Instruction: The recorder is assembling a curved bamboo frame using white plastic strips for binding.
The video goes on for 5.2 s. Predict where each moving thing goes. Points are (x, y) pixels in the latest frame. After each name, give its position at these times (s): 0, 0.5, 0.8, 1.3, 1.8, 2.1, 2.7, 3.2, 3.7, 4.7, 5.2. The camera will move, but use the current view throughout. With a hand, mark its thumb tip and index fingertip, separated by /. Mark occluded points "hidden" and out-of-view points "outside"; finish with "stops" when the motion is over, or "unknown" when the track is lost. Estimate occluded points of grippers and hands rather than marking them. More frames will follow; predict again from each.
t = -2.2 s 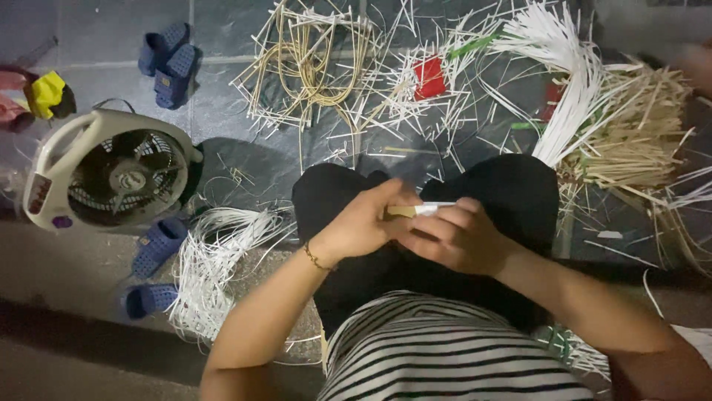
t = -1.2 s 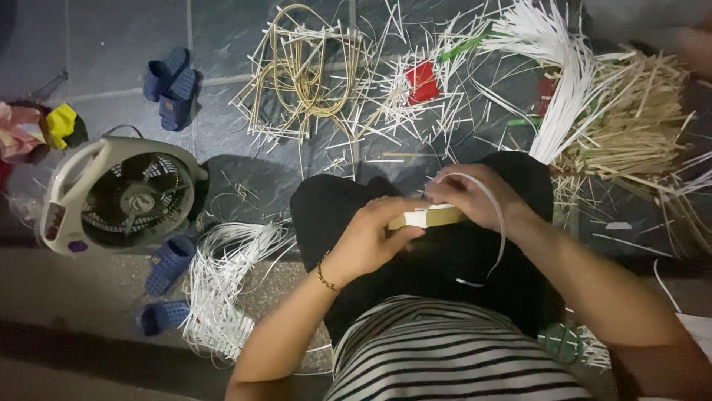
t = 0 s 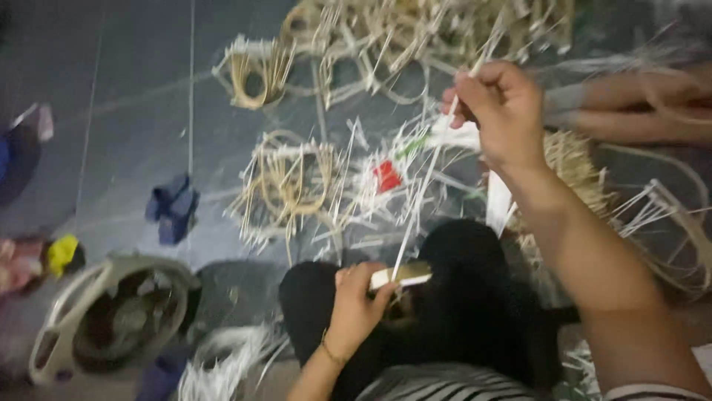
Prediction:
curved bamboo frame: (403, 275) (388, 280) (387, 285) (379, 291) (379, 292) (385, 281) (391, 280) (379, 278) (381, 246) (389, 259) (422, 255)
white plastic strip: (434, 162) (483, 290) (407, 189) (371, 211) (367, 218) (349, 224) (469, 315) (441, 294) (441, 271) (407, 179) (365, 266)
left hand: (396, 290)/(384, 275) (391, 291)/(367, 278) (399, 298)/(366, 281) (403, 298)/(372, 284) (400, 295)/(372, 276) (391, 284)/(365, 261) (375, 279)/(360, 260) (378, 281)/(367, 258) (363, 282)/(369, 264) (323, 230)/(324, 218) (365, 260)/(371, 257)
right hand: (464, 86)/(460, 90) (429, 166)/(420, 159) (383, 267)/(379, 263) (379, 278)/(374, 262) (381, 279)/(377, 267) (388, 277)/(384, 255) (418, 275)/(413, 266) (384, 305)/(382, 296) (384, 280)/(375, 265) (458, 207)/(457, 189) (358, 243)/(354, 241)

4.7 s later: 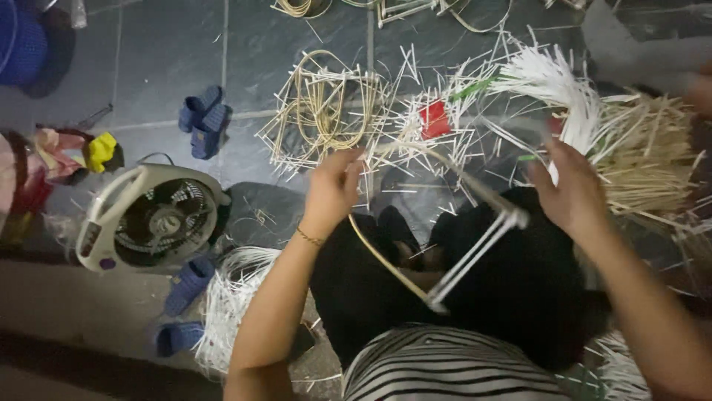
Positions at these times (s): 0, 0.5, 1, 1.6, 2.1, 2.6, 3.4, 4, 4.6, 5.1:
curved bamboo frame: (428, 212) (460, 212) (438, 184) (504, 235) (491, 230) (491, 230) (496, 226) (470, 207) (448, 193) (494, 228)
white plastic strip: (467, 125) (399, 214) (443, 178) (437, 184) (428, 248) (430, 237) (433, 236) (444, 231) (437, 185) (430, 187)
left hand: (362, 169)/(364, 156) (398, 206)/(404, 204) (394, 205)/(400, 199) (403, 207)/(407, 202) (402, 211)/(407, 206) (404, 211)/(409, 206) (407, 209)/(412, 207) (408, 210)/(415, 207) (400, 206)/(407, 208) (404, 202)/(405, 199)
right hand: (521, 167)/(524, 145) (395, 189)/(392, 185) (558, 161)/(544, 140) (430, 208)/(431, 198) (414, 233)/(416, 223) (416, 224)/(411, 210) (419, 224)/(417, 205) (422, 246)/(412, 194) (519, 158)/(502, 162) (421, 202)/(420, 192)

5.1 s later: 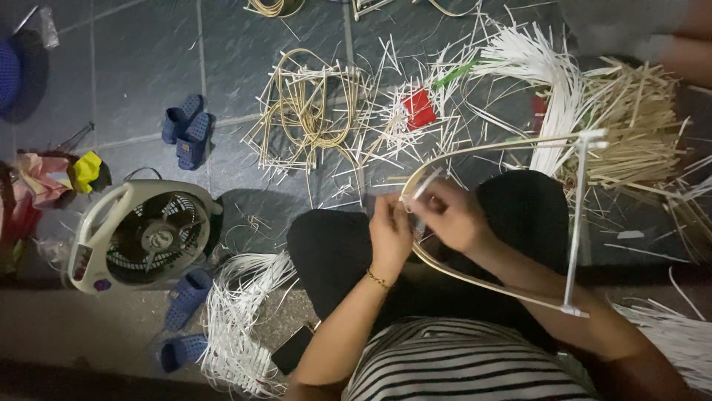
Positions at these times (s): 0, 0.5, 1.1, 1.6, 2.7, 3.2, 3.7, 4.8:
curved bamboo frame: (495, 223) (452, 198) (473, 205) (431, 221) (377, 153) (382, 132) (415, 121) (397, 122)
white plastic strip: (425, 187) (404, 206) (404, 203) (395, 194) (517, 221) (499, 192) (513, 200) (361, 160)
green-handled scissors: (581, 367) (581, 367) hidden hidden hidden (568, 308) (552, 311) (569, 293)
left hand: (400, 203)/(401, 200) (393, 206)/(398, 205) (412, 206)/(417, 204) (420, 212)/(423, 199) (456, 196)/(469, 193) (444, 180)/(457, 182) (477, 192)/(485, 204) (377, 166)/(371, 171)
right hand: (417, 204)/(415, 194) (467, 193)/(468, 195) (418, 204)/(427, 189) (443, 200)/(443, 191) (598, 249)/(596, 232) (575, 340)/(581, 318) (515, 313)/(539, 272) (555, 288)/(563, 286)

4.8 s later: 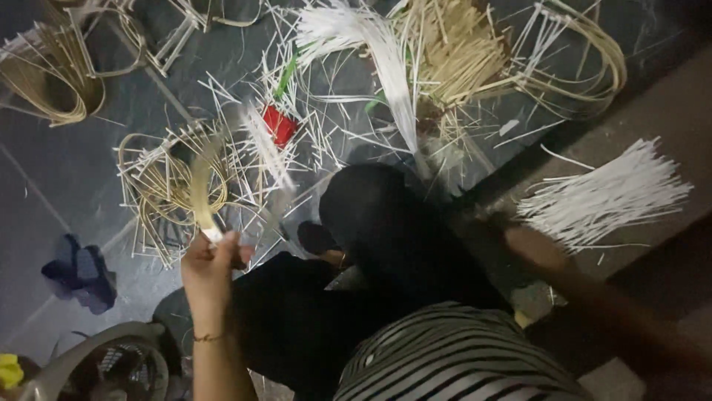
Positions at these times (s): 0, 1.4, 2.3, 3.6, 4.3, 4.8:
curved bamboo frame: (228, 178) (322, 280) (311, 292) (305, 299) (291, 310) (313, 299)
white plastic strip: hidden (343, 186) (331, 331) (307, 291) (284, 230) (306, 263)
left hand: (229, 232)/(233, 235) (278, 291)/(282, 296) (295, 308)/(292, 289) (291, 312)/(285, 295) (301, 317)/(296, 300) (299, 321)/(290, 302)
right hand: (481, 222)/(487, 216) (330, 213)/(327, 202) (311, 310)/(307, 312) (323, 265)/(334, 259) (298, 295)/(305, 288) (309, 271)/(322, 270)

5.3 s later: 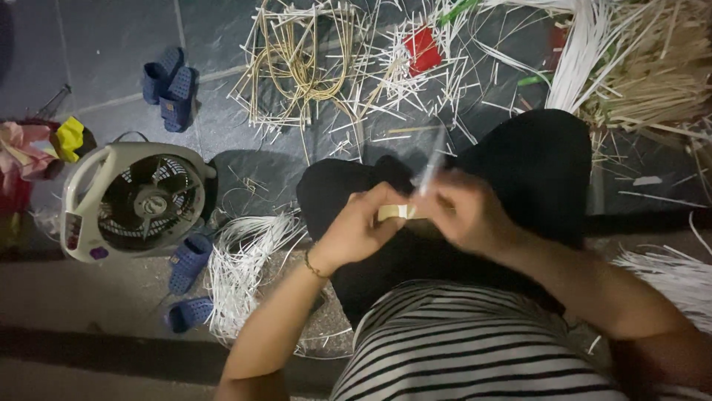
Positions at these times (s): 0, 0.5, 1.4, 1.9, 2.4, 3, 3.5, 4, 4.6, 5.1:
curved bamboo frame: (400, 212) (410, 213) (414, 206) (467, 170) (480, 166) (479, 167) (474, 161) (475, 160) (478, 169) (481, 166)
white plastic strip: (431, 169) (409, 235) (421, 166) (407, 180) (402, 177) (413, 177) (409, 183) (408, 184) stops
left hand: (402, 224)/(403, 209) (402, 223)/(407, 207) (370, 193)/(377, 182) (376, 176)/(394, 176) (390, 180)/(406, 176) (393, 184)/(409, 182) (395, 184)/(411, 186) (396, 186)/(413, 188) (396, 186)/(413, 192) (401, 185)/(418, 194)
right hand: (414, 216)/(413, 210) (429, 205)/(429, 198) (450, 137)/(445, 153) (428, 190)/(420, 190) (413, 167)/(413, 165) (411, 177)/(416, 160) (413, 178)/(416, 174) (413, 180)/(414, 174) stops

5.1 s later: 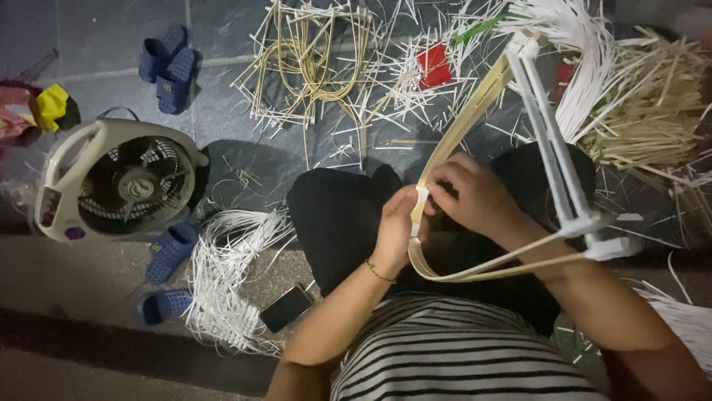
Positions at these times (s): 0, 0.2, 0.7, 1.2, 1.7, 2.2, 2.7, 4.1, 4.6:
curved bamboo frame: (495, 178) (471, 167) (515, 180) (421, 159) (367, 136) (458, 163) (495, 165) (422, 217) (419, 219)
white plastic strip: hidden hidden hidden hidden hidden hidden (669, 252) (483, 261) (417, 252)
left hand: (411, 190)/(428, 200) (410, 193)/(426, 200) (408, 187)/(422, 187) (409, 190)/(422, 186) (416, 187)/(428, 195) (418, 204)/(418, 211) (463, 208)/(464, 194) (392, 230)/(388, 215) (396, 230)/(394, 214)
right hand: (429, 189)/(431, 182) (427, 199)/(428, 189) (421, 217)/(423, 208) (439, 229)/(426, 213) (432, 209)/(427, 212) (637, 263)/(641, 249) (629, 225)/(632, 232) (425, 251)/(422, 241) (407, 236)/(407, 239)

